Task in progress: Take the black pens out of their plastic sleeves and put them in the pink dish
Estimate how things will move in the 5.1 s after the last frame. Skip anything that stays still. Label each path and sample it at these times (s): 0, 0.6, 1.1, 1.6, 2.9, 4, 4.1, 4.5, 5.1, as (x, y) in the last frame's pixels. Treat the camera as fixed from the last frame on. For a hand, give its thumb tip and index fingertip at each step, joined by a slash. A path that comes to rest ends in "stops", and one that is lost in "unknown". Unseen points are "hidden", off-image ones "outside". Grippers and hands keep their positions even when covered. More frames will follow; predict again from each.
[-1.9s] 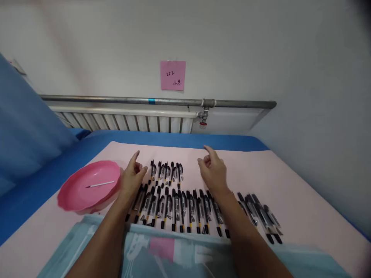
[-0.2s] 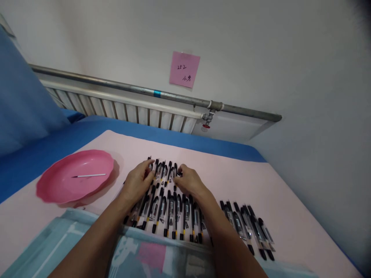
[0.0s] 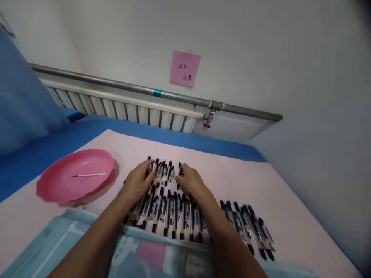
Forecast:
clear pen barrel with black grip: (179, 175) (180, 170) (162, 173) (155, 175) (167, 178) (163, 172) (162, 170) (160, 173) (164, 177)
pen cap with black clip: hidden hidden hidden (183, 172) (197, 152) (182, 157) (192, 152) (193, 174) (192, 157)
thin black ink refill: hidden hidden hidden (180, 170) (189, 151) (175, 152) (171, 154) (167, 163) (173, 165)
left hand: (153, 171)/(156, 161) (155, 172)/(157, 163) (163, 169)/(165, 171) (161, 169)/(161, 174) (172, 184)/(176, 186) (168, 177)/(171, 178) (167, 176)/(170, 176) (162, 170)/(169, 170) (166, 172)/(171, 174)
right hand: (179, 175)/(180, 171) (183, 175)/(182, 176) (165, 176)/(162, 177) (186, 177)/(183, 174) (188, 153)/(189, 151) (174, 159)/(173, 158) (186, 152)/(183, 151) (196, 179)/(191, 177) (183, 159)/(181, 157)

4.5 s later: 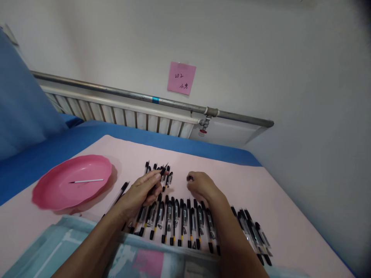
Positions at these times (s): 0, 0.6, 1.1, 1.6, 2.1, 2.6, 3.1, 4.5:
pen cap with black clip: (190, 178) (189, 162) (186, 164) (182, 166) (180, 167) stops
left hand: (160, 175)/(167, 175) (164, 177)/(169, 179) (165, 177)/(168, 182) (164, 176)/(165, 182) (164, 177)/(166, 178) (165, 177)/(166, 181) (167, 178)/(168, 180) (165, 177)/(165, 183)
right hand: (193, 184)/(189, 182) (180, 164)/(179, 162) (176, 165)/(175, 162) (170, 168)/(172, 168) (168, 168)/(173, 170) (170, 168)/(168, 167) (168, 167)/(172, 169) (168, 169)/(168, 168)

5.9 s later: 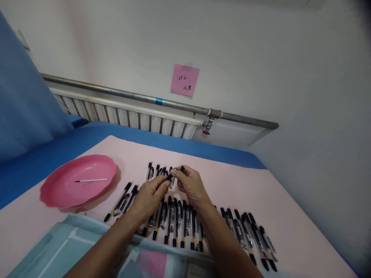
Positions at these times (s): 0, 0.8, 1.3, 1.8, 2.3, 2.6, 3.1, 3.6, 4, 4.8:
clear pen barrel with black grip: (167, 181) (174, 184) (169, 180) (169, 179) (106, 162) (100, 170) (88, 185) stops
pen cap with black clip: (183, 169) (184, 173) (173, 175) (171, 174) (112, 155) (100, 165) (98, 173) stops
pen cap with black clip: hidden hidden hidden hidden (172, 179) (173, 176) (181, 174) hidden hidden hidden
left hand: (169, 181)/(168, 188) (174, 188)/(172, 196) (170, 180)/(172, 186) (171, 181)/(176, 184) (110, 162)/(108, 161) (104, 167)/(99, 164) (142, 173)/(141, 166) (143, 174)/(143, 168) (145, 175)/(146, 170) (146, 176)/(147, 172)
right hand: (171, 169)/(174, 173) (190, 159)/(183, 162) (174, 168)/(167, 172) (174, 169)/(169, 174) (178, 172)/(175, 172) (174, 178)/(172, 176) (182, 180)/(180, 177) (182, 178)/(181, 177) (172, 180)/(172, 176) (172, 182)/(173, 180)

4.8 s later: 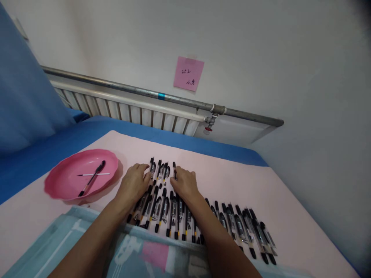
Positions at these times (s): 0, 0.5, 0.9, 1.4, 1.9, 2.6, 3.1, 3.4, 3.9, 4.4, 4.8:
clear pen barrel with black grip: (175, 171) (162, 166) (146, 172) (151, 172) (163, 175) (165, 178) (161, 174) (162, 173) (164, 175) (163, 174) (160, 180)
thin black ink refill: hidden hidden (175, 174) (172, 171) (189, 157) (186, 158) (166, 166) (167, 167) hidden hidden hidden
left hand: (148, 171)/(149, 166) (155, 166)/(156, 166) (152, 163)/(152, 165) (157, 168)/(157, 172) (167, 178)/(168, 178) (168, 179)/(171, 179) (165, 174)/(167, 175) stops
right hand: (174, 177)/(175, 175) (167, 173)/(165, 169) (178, 169)/(175, 168) (178, 176)/(175, 170) (188, 158)/(188, 157) (183, 160)/(184, 159) (187, 172)/(183, 172) (183, 180)/(179, 181) (177, 161)/(176, 158) (172, 164)/(172, 162) (174, 167)/(175, 159)

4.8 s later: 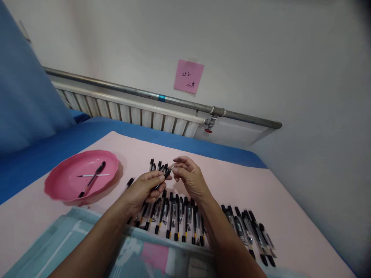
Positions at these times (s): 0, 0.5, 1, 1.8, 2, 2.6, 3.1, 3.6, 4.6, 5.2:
clear pen barrel with black grip: (161, 181) (165, 176) (166, 176) (166, 174) (165, 173) (164, 173) (164, 172) (164, 173) (164, 173) (163, 175)
left hand: (166, 176)/(168, 178) (167, 175)/(168, 178) (169, 176)/(168, 178) (169, 175)/(169, 179) (167, 173)/(167, 179) (168, 174)/(167, 183) (165, 172)/(165, 184) (167, 174)/(166, 183) (166, 174)/(165, 184) (164, 175)/(161, 186)
right hand: (175, 168)/(175, 160) (172, 169)/(173, 161) (170, 168)/(172, 171) (171, 168)/(170, 169) (171, 171)/(170, 170) (169, 170)/(167, 170) (170, 170)/(166, 167) (169, 169)/(167, 170) (168, 170)/(167, 172) (191, 176)/(191, 177)

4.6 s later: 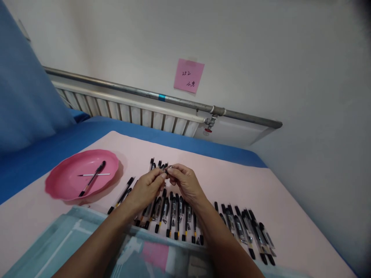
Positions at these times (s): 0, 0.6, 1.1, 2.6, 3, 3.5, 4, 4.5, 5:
clear pen barrel with black grip: (93, 178) (93, 178) (93, 178) (104, 156) (104, 166) (92, 178) stops
clear pen barrel with black grip: (164, 172) (163, 175) (165, 177) hidden hidden (88, 177) stops
pen cap with black clip: (101, 166) (101, 166) (101, 166) (110, 151) (107, 164) (103, 166) stops
pen cap with black clip: hidden (186, 176) (183, 165) hidden hidden (97, 165) stops
left hand: (166, 174)/(165, 184) (164, 174)/(161, 185) (167, 178)/(164, 187) (107, 158)/(107, 159) (108, 165)/(101, 166) (147, 173)/(147, 174) stops
right hand: (168, 169)/(168, 172) (191, 176)/(191, 176) (186, 162)/(186, 157) (172, 168)/(171, 165) (176, 171)/(173, 170) (171, 178)/(167, 175) (171, 178)/(164, 173) (174, 177)/(171, 177) (170, 175)/(169, 177)

